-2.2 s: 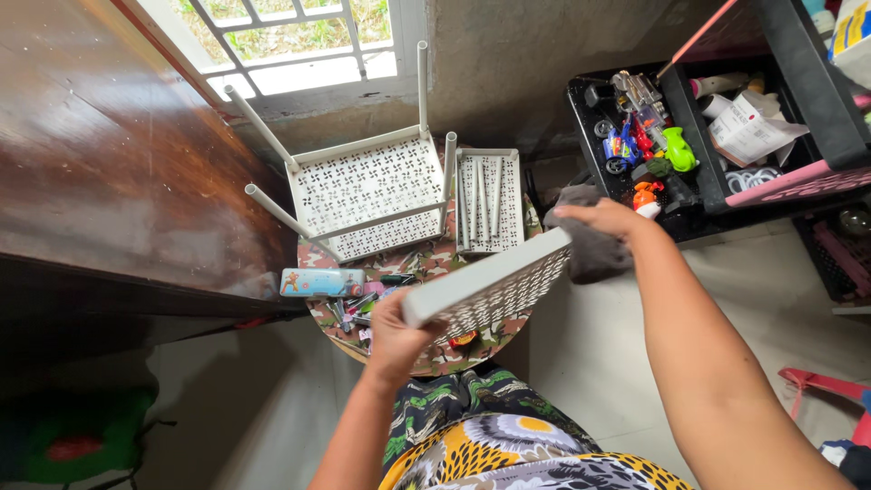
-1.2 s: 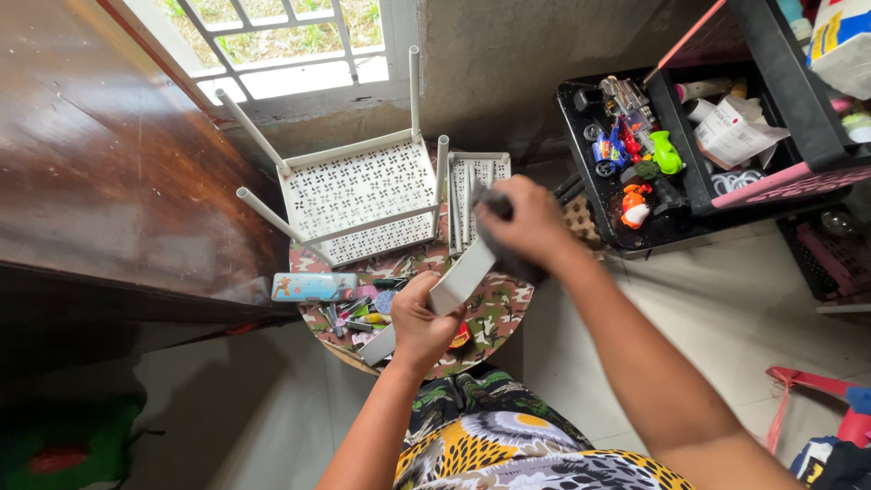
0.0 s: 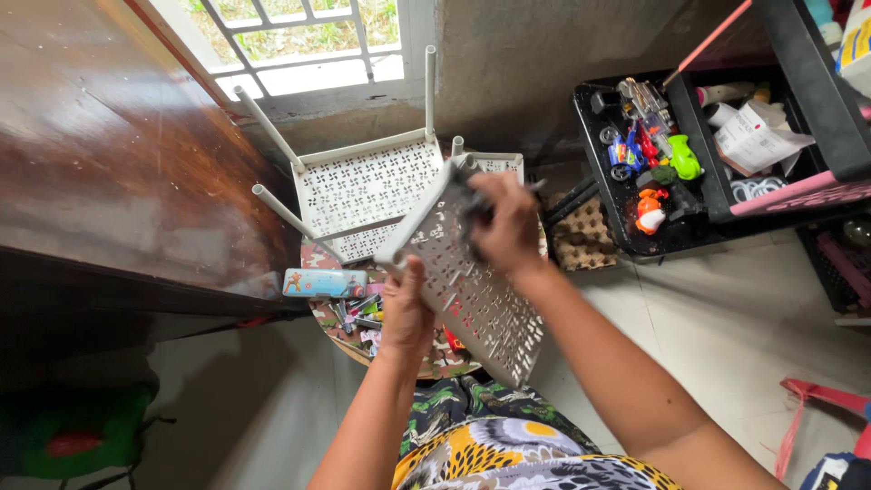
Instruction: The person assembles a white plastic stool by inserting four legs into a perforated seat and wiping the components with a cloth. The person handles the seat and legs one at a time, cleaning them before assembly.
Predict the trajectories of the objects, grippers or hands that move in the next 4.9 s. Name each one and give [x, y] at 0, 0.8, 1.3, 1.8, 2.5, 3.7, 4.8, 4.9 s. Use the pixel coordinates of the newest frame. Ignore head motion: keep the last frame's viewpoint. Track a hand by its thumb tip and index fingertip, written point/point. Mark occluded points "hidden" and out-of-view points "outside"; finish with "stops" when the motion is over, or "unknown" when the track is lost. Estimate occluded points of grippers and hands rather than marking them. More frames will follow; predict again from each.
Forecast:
white perforated plastic seat tray: [470, 279] [477, 276] [417, 251] [445, 237] [459, 267] [461, 296] [455, 263] [455, 268]
dark gray cloth: [476, 218] [433, 243] [511, 266] [430, 271] [430, 267] [433, 265] [535, 258] [529, 270]
left hand: [409, 263]/[423, 243] [417, 275]/[430, 274] [310, 260]/[328, 222] [370, 261]/[385, 239] [407, 274]/[420, 267] [460, 296]/[456, 289] [456, 301]/[454, 294] [457, 304]/[455, 293]
right hand: [473, 211]/[474, 183] [423, 238]/[430, 218] [501, 253]/[515, 246] [427, 272]/[434, 250] [411, 269]/[418, 251] [443, 291]/[447, 257] [556, 233]/[547, 237] [549, 249]/[541, 252]

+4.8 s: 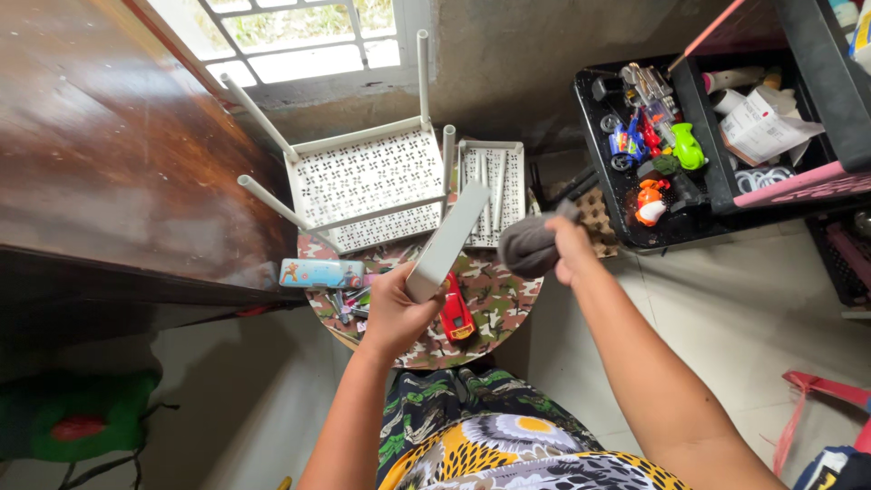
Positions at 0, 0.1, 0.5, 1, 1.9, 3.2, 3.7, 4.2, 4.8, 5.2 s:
white perforated plastic seat tray: [441, 250] [442, 255] [455, 266] [449, 259] [426, 235] [355, 106] stops
dark gray cloth: [529, 245] [524, 258] [511, 263] [489, 221] stops
left hand: [443, 290]/[441, 283] [444, 293]/[443, 281] [452, 301]/[441, 284] [462, 303]/[461, 280] [326, 250]/[307, 245] [217, 100]/[240, 79] [219, 92]/[247, 88] [219, 84]/[247, 86] [225, 89]/[245, 89] [225, 88]/[251, 87]
right hand: [550, 219]/[541, 224] [544, 236]/[537, 239] [531, 250]/[530, 254] [513, 228]/[503, 236] [526, 187]/[496, 176] [457, 81]/[445, 75] [460, 86]/[450, 77] [450, 83]/[438, 72] [453, 81]/[443, 70] [455, 79]/[450, 66]

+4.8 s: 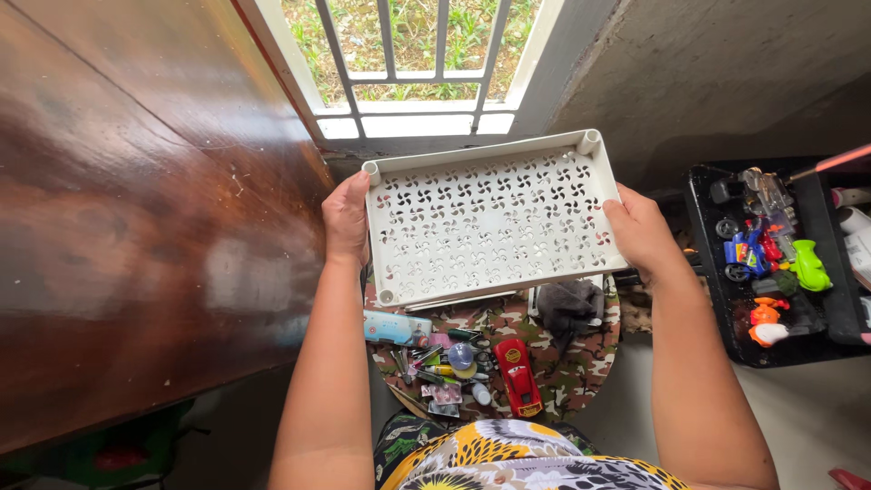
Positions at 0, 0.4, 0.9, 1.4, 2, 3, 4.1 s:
left hand: [361, 177]/[375, 173] [359, 175]/[381, 171] [370, 263]/[406, 254] [377, 258]/[407, 251] [395, 293]/[383, 292] [581, 267]/[593, 267] [373, 271]/[390, 271]
right hand: [607, 205]/[592, 186] [607, 200]/[597, 181] [610, 197]/[600, 177] [614, 222]/[606, 237] [624, 227]/[595, 236] [633, 250]/[633, 213] [420, 297]/[387, 287]

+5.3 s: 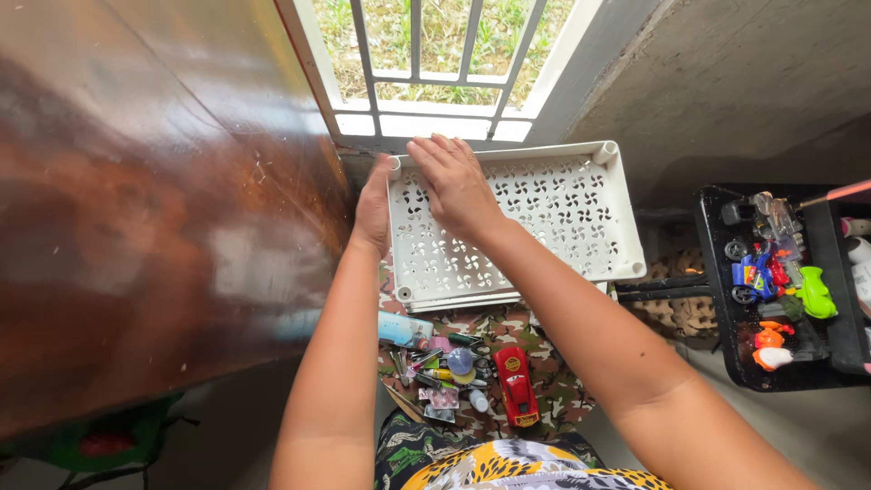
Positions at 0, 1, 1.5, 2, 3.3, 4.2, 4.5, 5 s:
white perforated plastic seat tray: [514, 222] [495, 217] [494, 213] [477, 219] [498, 228] [504, 233] stops
left hand: [384, 160]/[406, 159] [456, 193]/[441, 166] [549, 288]/[559, 280] [597, 236]/[600, 194] [380, 263]/[359, 246] [419, 246]/[384, 205] [520, 330]/[517, 290] [645, 387]/[641, 360]
right hand: [427, 176]/[409, 142] [582, 150]/[595, 127] [601, 147]/[586, 155] [606, 178]/[584, 189] [610, 276]/[614, 240] [602, 248]/[624, 205] [687, 280]/[692, 266] [660, 348]/[654, 344]

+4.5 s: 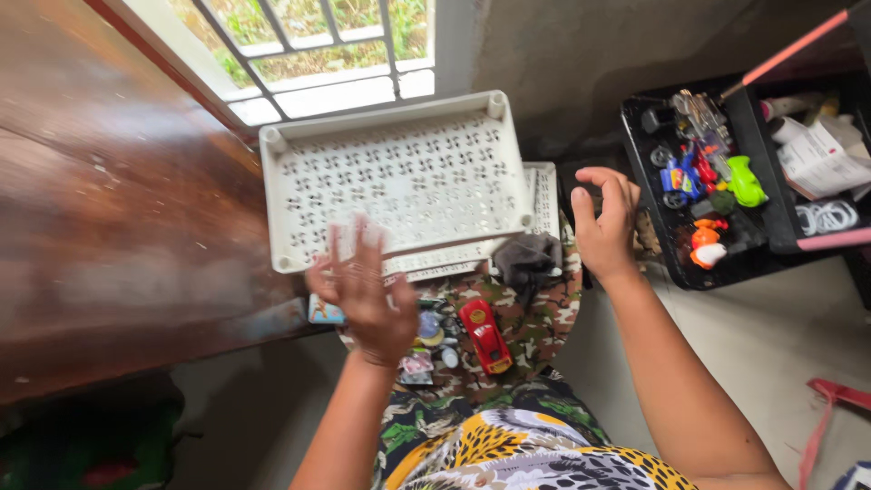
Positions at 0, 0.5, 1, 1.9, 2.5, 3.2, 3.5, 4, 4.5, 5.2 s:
dark gray cloth: [525, 261] [525, 261] [520, 259] [546, 254] [537, 266] [544, 264] [559, 215] [559, 258] [553, 270] [471, 307]
white plastic leg tube: hidden [533, 207] [533, 207] [511, 212] [562, 242] [585, 283] [596, 277] [588, 247] [552, 246] [362, 298]
left hand: [397, 270]/[380, 230] [570, 307]/[562, 282] [519, 277]/[498, 264] [500, 257]/[498, 260] [542, 296]/[535, 298] [566, 309]/[554, 320] [551, 332]/[562, 354] [561, 317]/[547, 321] [555, 229]/[548, 241] [319, 308]/[322, 292]
right hand: [578, 193]/[581, 178] [592, 268]/[587, 265] [548, 268]/[546, 263] [557, 259]/[561, 241] [541, 270]/[543, 258] [553, 262]/[545, 255] [578, 203]/[567, 209] [567, 269]/[564, 251] [566, 305]/[555, 272] [494, 329]/[478, 290]

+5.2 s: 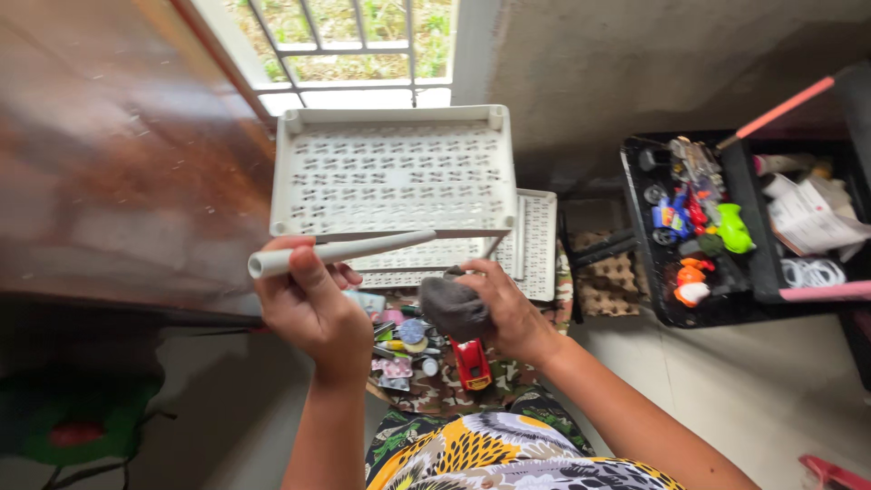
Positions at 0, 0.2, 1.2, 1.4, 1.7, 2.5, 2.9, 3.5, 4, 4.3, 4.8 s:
dark gray cloth: [455, 305] [401, 303] [322, 262] [324, 263] [327, 260] [503, 302] [571, 293] [538, 280] [541, 283] [544, 289] [561, 247]
white plastic leg tube: [343, 250] [247, 270] [113, 219] [178, 162] [216, 169] [293, 224] stops
white plastic leg tube: [501, 229] [501, 229] [501, 229] [501, 229] [501, 229] [501, 229] [501, 229] [501, 229] [506, 239] [558, 243] [626, 280]
left hand: [302, 253]/[308, 244] [230, 277]/[238, 268] [197, 205]/[193, 202] [250, 188]/[242, 186] [274, 198]/[269, 202] [451, 323]/[446, 325] [514, 316]/[506, 320] [484, 293]/[483, 296] [498, 285]/[486, 292] [534, 317]/[524, 310] [573, 336]/[574, 358]
right hand: [472, 323]/[460, 279] [431, 317]/[403, 276] [350, 279]/[327, 240] [350, 278]/[328, 240] [356, 276]/[332, 237] [508, 317]/[504, 286] [568, 305]/[565, 290] [532, 286]/[535, 273] [536, 287]/[539, 277] [542, 297]/[535, 289] [577, 241]/[565, 251]

